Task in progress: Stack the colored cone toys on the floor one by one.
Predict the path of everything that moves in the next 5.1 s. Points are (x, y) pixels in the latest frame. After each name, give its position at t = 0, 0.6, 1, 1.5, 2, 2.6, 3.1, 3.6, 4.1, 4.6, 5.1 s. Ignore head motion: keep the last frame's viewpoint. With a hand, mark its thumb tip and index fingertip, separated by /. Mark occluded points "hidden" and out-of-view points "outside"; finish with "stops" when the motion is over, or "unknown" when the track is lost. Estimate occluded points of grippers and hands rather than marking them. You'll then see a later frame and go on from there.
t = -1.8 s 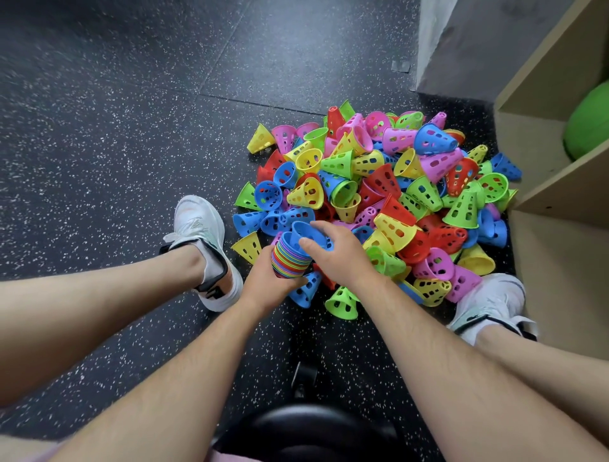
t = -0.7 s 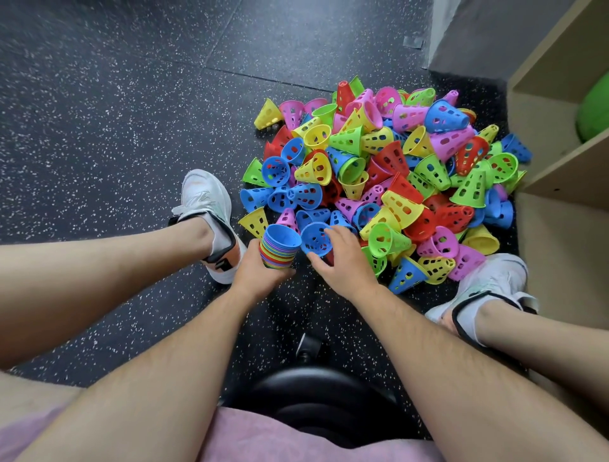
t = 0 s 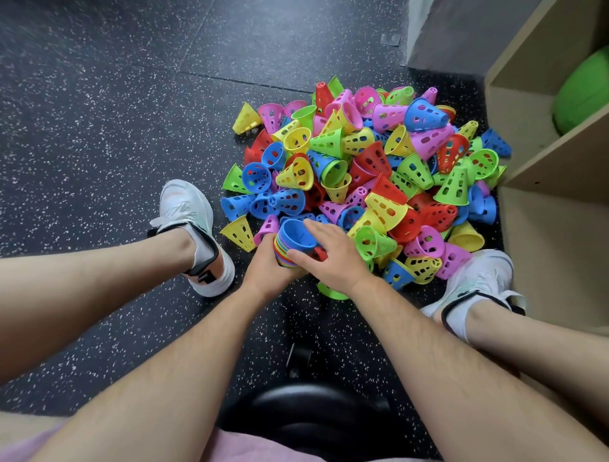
tall stack of multicolored cones: (289, 250) (289, 252) (286, 252) (293, 260) (299, 272) (290, 267) (295, 263) (310, 270) (306, 269) (294, 264) (297, 264)
red cone: (321, 253) (317, 258) (330, 227) (302, 246) (306, 262) (297, 256) hidden hidden hidden hidden hidden
green cone: (332, 290) (332, 290) (332, 290) (332, 290) (333, 286) (331, 237) (306, 249) (318, 260) (314, 259) (301, 253) hidden
green cone: hidden hidden hidden hidden (351, 264) hidden hidden (354, 266) (353, 285) (330, 253) (304, 245)
green cone: (374, 244) (374, 244) (374, 244) (374, 244) (374, 244) (374, 244) (374, 244) (374, 244) (374, 244) (352, 232) (316, 226)
left hand: (308, 266)/(299, 241) (302, 280)/(286, 256) (300, 280)/(282, 256) (308, 285)/(294, 257) (307, 301)/(296, 274) (299, 297)/(290, 282) (306, 292)/(295, 263) (316, 300)/(301, 268) (314, 299)/(298, 268) (308, 296)/(293, 276) (309, 293)/(298, 267)
right hand: (292, 251)/(305, 221) (315, 266)/(316, 244) (316, 238)/(340, 222) (305, 255)/(310, 242) (334, 302)/(335, 290) (323, 250)/(339, 238) (315, 262)/(315, 248) (366, 286)/(360, 265) (353, 279)/(355, 261) (340, 256)/(342, 253) (314, 253)/(319, 249)

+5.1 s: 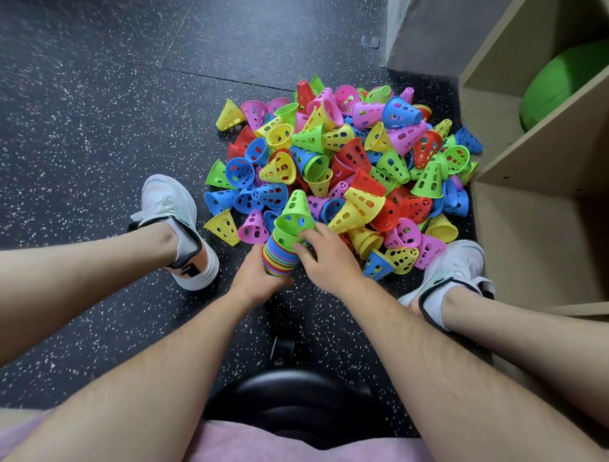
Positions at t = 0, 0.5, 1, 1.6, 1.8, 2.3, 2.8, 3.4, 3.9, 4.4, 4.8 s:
tall stack of multicolored cones: (280, 255) (281, 251) (283, 252) (307, 245) (313, 244) (311, 244) (306, 243) (308, 253) (305, 251) (300, 246) (303, 245)
green cone: (296, 213) (314, 208) (298, 230) (320, 231) (328, 227) (330, 227) hidden hidden hidden hidden hidden
yellow cone: (346, 218) (346, 218) (346, 218) (346, 218) (350, 217) (347, 216) (326, 218) (318, 240) (316, 238) (309, 233) hidden
red cone: hidden hidden hidden (343, 243) (343, 243) (343, 243) (343, 243) (343, 243) (343, 241) (338, 212) (321, 221)
left hand: (292, 282)/(281, 258) (293, 281)/(278, 255) (293, 280)/(284, 263) (315, 277)/(304, 262) (323, 274)/(307, 257) (316, 274)/(308, 254) (318, 272)/(305, 254) (313, 282)/(301, 260) (312, 280)/(300, 260) (308, 275)/(295, 256) (312, 271)/(296, 254)
right hand: (297, 243)/(301, 240) (318, 227)/(318, 221) (312, 232)/(308, 226) (351, 229)/(350, 223) (361, 223)/(368, 213) (363, 219)/(357, 220) (341, 226)/(336, 222) (349, 242)/(345, 235) (354, 234)/(351, 229) (349, 211)/(349, 210) (333, 222)/(334, 224)

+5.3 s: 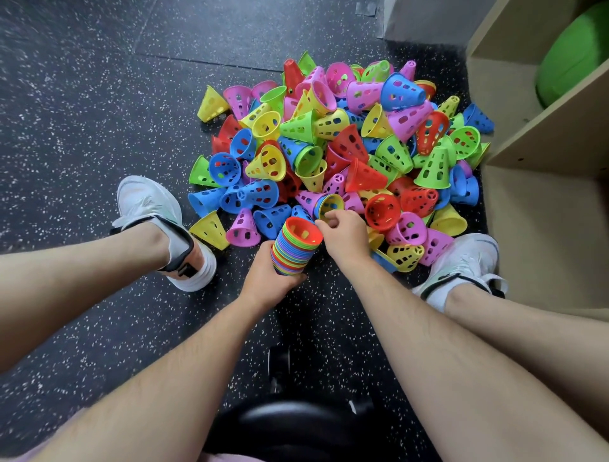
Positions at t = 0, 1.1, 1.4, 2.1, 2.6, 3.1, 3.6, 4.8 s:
tall stack of multicolored cones: (295, 248) (288, 247) (276, 241) (265, 236) (268, 233) (259, 235) (249, 234) (261, 237)
nested pink, blue and yellow cones: (323, 206) (294, 226) (278, 226) (268, 221) (273, 219) hidden hidden hidden
blue cone: hidden hidden hidden (299, 220) (309, 195) (259, 219) (250, 215) (265, 220)
blue cone: (271, 220) (271, 220) hidden hidden hidden hidden (280, 217) (303, 183)
left hand: (305, 277)/(289, 258) (304, 278)/(284, 254) (301, 264)/(271, 239) (284, 259)/(258, 231) (288, 257)/(261, 229) (284, 257)/(252, 231) (273, 255)/(242, 234) (283, 261)/(253, 233)
right hand: (320, 218)/(325, 216) (316, 233)/(309, 228) (304, 233)/(294, 227) (301, 221)/(306, 232) (333, 201)/(330, 192) (285, 222)/(276, 214) (284, 233)/(279, 228) (317, 197)/(315, 193)

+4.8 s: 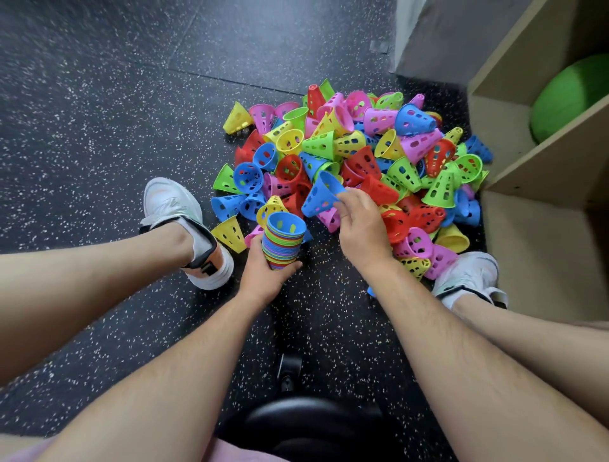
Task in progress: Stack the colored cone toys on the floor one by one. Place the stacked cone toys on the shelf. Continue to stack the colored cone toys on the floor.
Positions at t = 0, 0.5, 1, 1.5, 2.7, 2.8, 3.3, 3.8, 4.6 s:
tall stack of multicolored cones: (283, 240) (283, 250) (373, 113) hidden hidden hidden hidden hidden hidden
blue cone: (323, 194) (293, 225) hidden hidden hidden hidden hidden hidden hidden
blue cone: hidden hidden (303, 254) (303, 254) (303, 254) (303, 254) (303, 254) (303, 254) (298, 237)
left hand: (300, 265)/(274, 237) (293, 285)/(274, 259) (351, 164)/(335, 114) unknown
right hand: (339, 206)/(336, 202) (301, 247)/(290, 217) (406, 146)/(441, 71) unknown

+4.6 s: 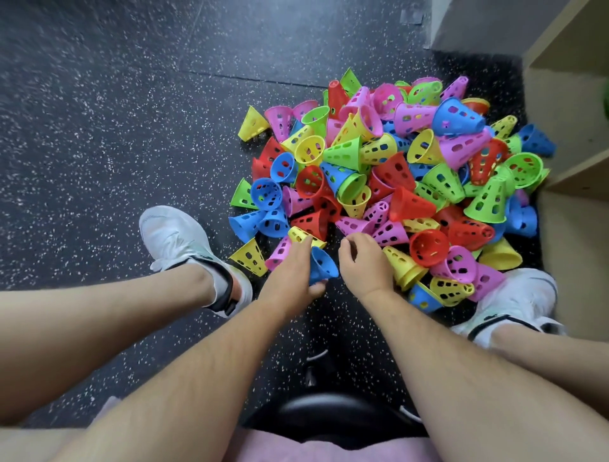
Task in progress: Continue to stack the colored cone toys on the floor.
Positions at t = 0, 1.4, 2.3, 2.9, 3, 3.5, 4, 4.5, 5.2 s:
blue cone: (322, 266) (269, 246) (248, 252) (240, 243) (236, 241) (234, 243) (246, 242) (271, 238) (273, 258)
yellow cone: (304, 237) (274, 236) (255, 242) hidden hidden hidden hidden hidden hidden
pink cone: (280, 254) (280, 254) (277, 261) (242, 226) (237, 231) (237, 234) (248, 233) hidden hidden
yellow cone: (249, 257) (249, 257) (249, 257) (249, 257) (249, 257) (259, 267) (279, 202) (275, 229) (275, 250)
left hand: (323, 280)/(312, 240) (287, 252)/(264, 217) (266, 258)/(245, 227) (261, 245)/(241, 216) (259, 244)/(238, 219) (257, 249)/(236, 223) (262, 249)/(247, 223) (295, 247)/(269, 219) (292, 267)/(270, 242)
right hand: (346, 240)/(345, 248) (286, 249)/(276, 237) (284, 261)/(278, 266) (263, 233)/(255, 227) (255, 238)/(246, 229) (263, 251)/(263, 248) (303, 203)/(299, 200) (297, 234)/(291, 228) (320, 223)/(319, 226)

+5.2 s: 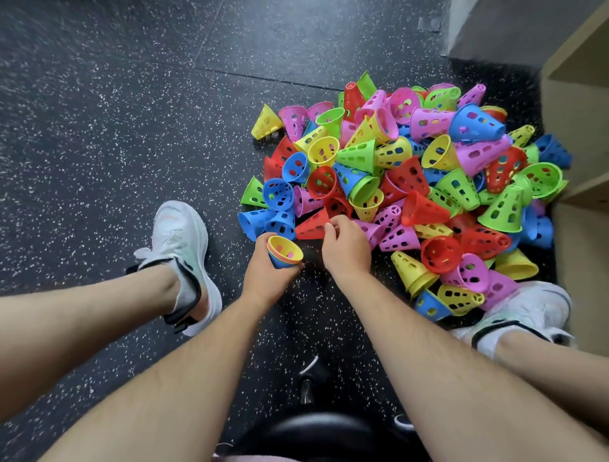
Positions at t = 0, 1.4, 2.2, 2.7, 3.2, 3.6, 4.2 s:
blue cone: (283, 257) (260, 253) (243, 252) (239, 260) (247, 250) (258, 231) (258, 238)
red cone: (313, 226) (253, 244) hidden hidden hidden hidden hidden
blue cone: (281, 224) (292, 217) (242, 241) (238, 248) (245, 238) hidden hidden
blue cone: (254, 223) (254, 223) (254, 223) (249, 230) (256, 211) (257, 219) (257, 226)
left hand: (301, 268)/(280, 241) (280, 260)/(258, 238) (267, 252)/(238, 236) (258, 263)/(233, 246) (267, 253)/(242, 235) (280, 235)/(258, 216) (276, 244)/(252, 223)
right hand: (331, 224)/(329, 227) (282, 235)/(306, 210) (268, 238)/(263, 228) (271, 233)/(251, 225) (274, 205)/(272, 206) (276, 227)/(271, 223) (272, 197)/(282, 210)

